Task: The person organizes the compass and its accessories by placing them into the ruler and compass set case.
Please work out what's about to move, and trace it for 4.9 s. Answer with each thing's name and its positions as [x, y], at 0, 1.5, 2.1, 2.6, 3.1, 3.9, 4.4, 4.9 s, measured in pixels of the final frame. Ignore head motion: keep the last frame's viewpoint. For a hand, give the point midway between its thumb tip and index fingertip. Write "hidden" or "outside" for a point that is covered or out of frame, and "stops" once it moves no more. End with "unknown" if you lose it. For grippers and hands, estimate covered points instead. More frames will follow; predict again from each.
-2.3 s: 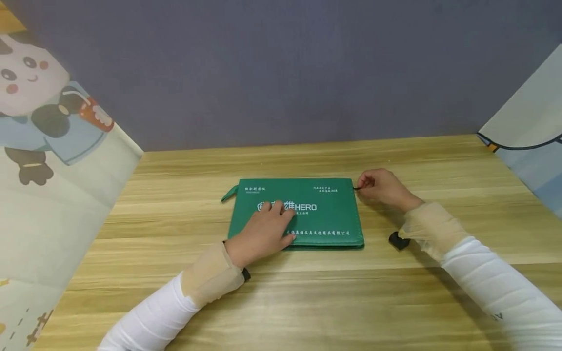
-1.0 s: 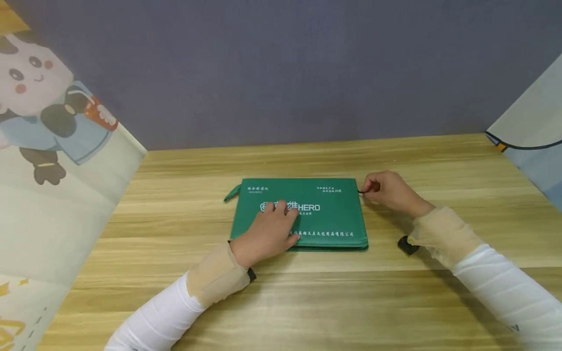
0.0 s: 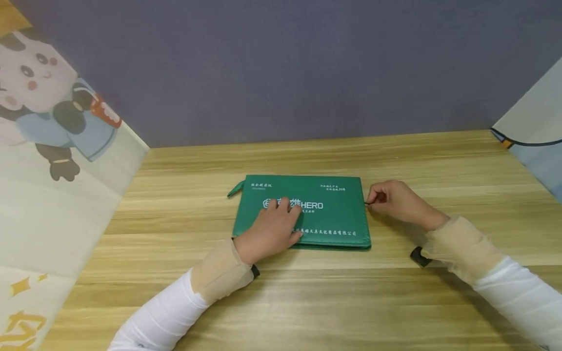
green HERO zippered compass set case: [302, 211] [304, 201] [304, 196] stops
left hand: [303, 223] [311, 213] [316, 209] stops
right hand: [374, 207] [370, 190] [367, 184] [371, 184] [373, 190] [379, 208] [384, 221] [380, 230]

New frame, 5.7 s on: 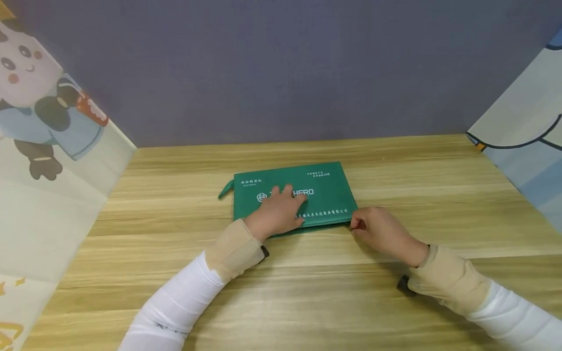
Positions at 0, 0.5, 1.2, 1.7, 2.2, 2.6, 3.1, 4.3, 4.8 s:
green HERO zippered compass set case: [294, 198] [295, 198] [296, 198] [296, 197] [296, 197] [296, 198] [296, 198] [291, 204] [291, 210]
left hand: [308, 210] [308, 210] [308, 211] [307, 210] [307, 210] [307, 210] [291, 196] [256, 197] [258, 221]
right hand: [358, 234] [342, 236] [324, 239] [316, 240] [300, 241] [294, 244] [294, 243] [322, 232] [333, 225]

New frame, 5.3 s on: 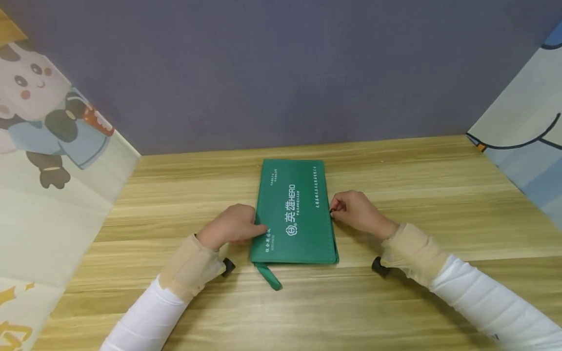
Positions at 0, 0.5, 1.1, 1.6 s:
left hand: [258, 233] [277, 218] [299, 212] [301, 211]

